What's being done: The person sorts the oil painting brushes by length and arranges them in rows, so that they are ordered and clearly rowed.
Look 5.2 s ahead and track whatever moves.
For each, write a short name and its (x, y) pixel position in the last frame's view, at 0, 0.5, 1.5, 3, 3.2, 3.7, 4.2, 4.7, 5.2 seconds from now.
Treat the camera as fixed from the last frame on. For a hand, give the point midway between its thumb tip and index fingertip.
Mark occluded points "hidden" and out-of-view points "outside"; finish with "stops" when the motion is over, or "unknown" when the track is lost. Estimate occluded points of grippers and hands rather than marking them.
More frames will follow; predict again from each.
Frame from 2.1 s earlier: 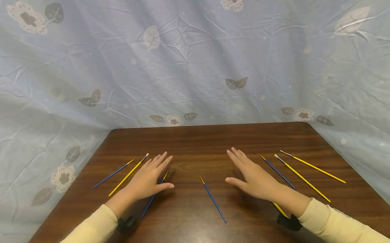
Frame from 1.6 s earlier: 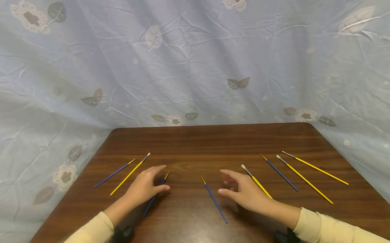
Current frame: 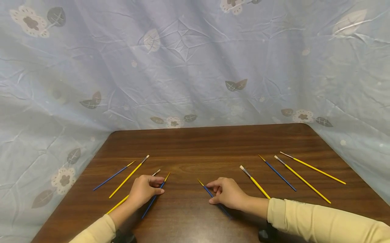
thin blue paintbrush: (155, 196) (156, 195) (158, 191) (186, 165) (186, 163) (193, 161) (197, 152) (200, 146) (201, 142)
thin blue paintbrush: (215, 198) (215, 197) (217, 190) (225, 163) (225, 161) (226, 154) (225, 150) (223, 146) (219, 143)
left hand: (164, 185) (164, 184) (164, 181) (188, 157) (191, 156) (195, 155) (197, 146) (200, 140) (202, 138)
right hand: (208, 194) (209, 192) (212, 186) (221, 157) (221, 154) (224, 148) (223, 144) (222, 139) (217, 138)

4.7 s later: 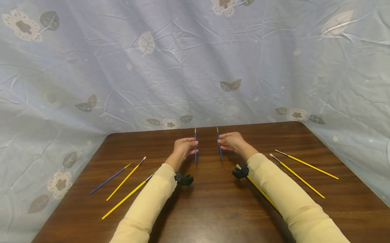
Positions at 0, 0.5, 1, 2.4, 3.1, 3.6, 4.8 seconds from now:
thin blue paintbrush: (219, 145) (215, 142) (214, 141) (213, 144) stops

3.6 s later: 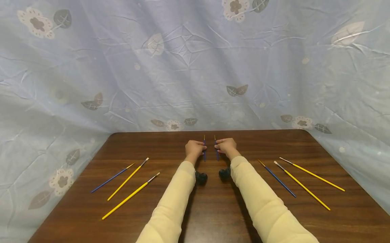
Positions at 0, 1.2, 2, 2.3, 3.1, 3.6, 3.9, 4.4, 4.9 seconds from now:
left hand: (205, 146) (205, 144) (199, 140) (186, 140) (149, 150) (125, 159) (116, 164) (110, 171) (110, 174)
right hand: (215, 144) (216, 141) (223, 133) (230, 132) (252, 142) (266, 153) (274, 160) (279, 171) (279, 174)

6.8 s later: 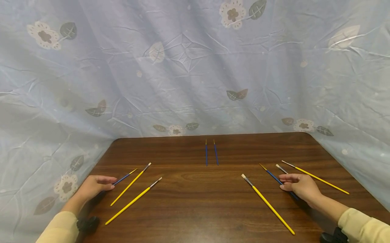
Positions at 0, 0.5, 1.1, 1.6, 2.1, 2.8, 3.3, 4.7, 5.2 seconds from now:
thin blue paintbrush: (116, 182) (115, 183) (116, 182) (116, 179) (124, 173) (144, 169) (163, 164) (189, 153) (193, 152)
thin blue paintbrush: (280, 182) (280, 182) (280, 181) (279, 179) (276, 173) (266, 162) (258, 156) (231, 150) (228, 150)
left hand: (116, 183) (116, 182) (116, 181) (116, 179) (124, 174) (144, 168) (162, 164) (189, 150) (192, 150)
right hand: (278, 182) (278, 182) (280, 181) (279, 179) (275, 173) (265, 163) (256, 157) (230, 147) (227, 147)

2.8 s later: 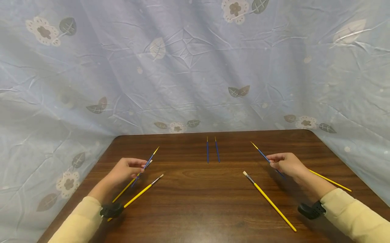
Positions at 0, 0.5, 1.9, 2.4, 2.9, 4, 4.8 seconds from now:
thin blue paintbrush: (146, 167) (164, 161) (190, 151) (193, 150) stops
thin blue paintbrush: (268, 160) (260, 154) (233, 147) (229, 147) (229, 147) stops
left hand: (145, 165) (163, 161) (190, 147) (193, 147) (194, 147) stops
right hand: (267, 160) (258, 154) (232, 145) (228, 145) (227, 146) (225, 148) (224, 148)

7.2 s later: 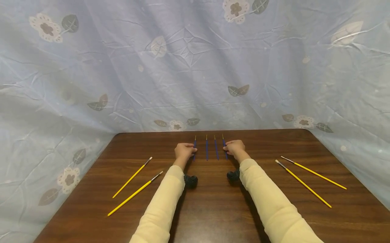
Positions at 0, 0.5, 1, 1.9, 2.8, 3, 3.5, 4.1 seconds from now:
left hand: (195, 148) (194, 147) (193, 145) (177, 155) (149, 176) (144, 181) (142, 187) (143, 188)
right hand: (224, 146) (225, 145) (228, 142) (239, 149) (259, 167) (260, 172) (259, 183) (257, 188)

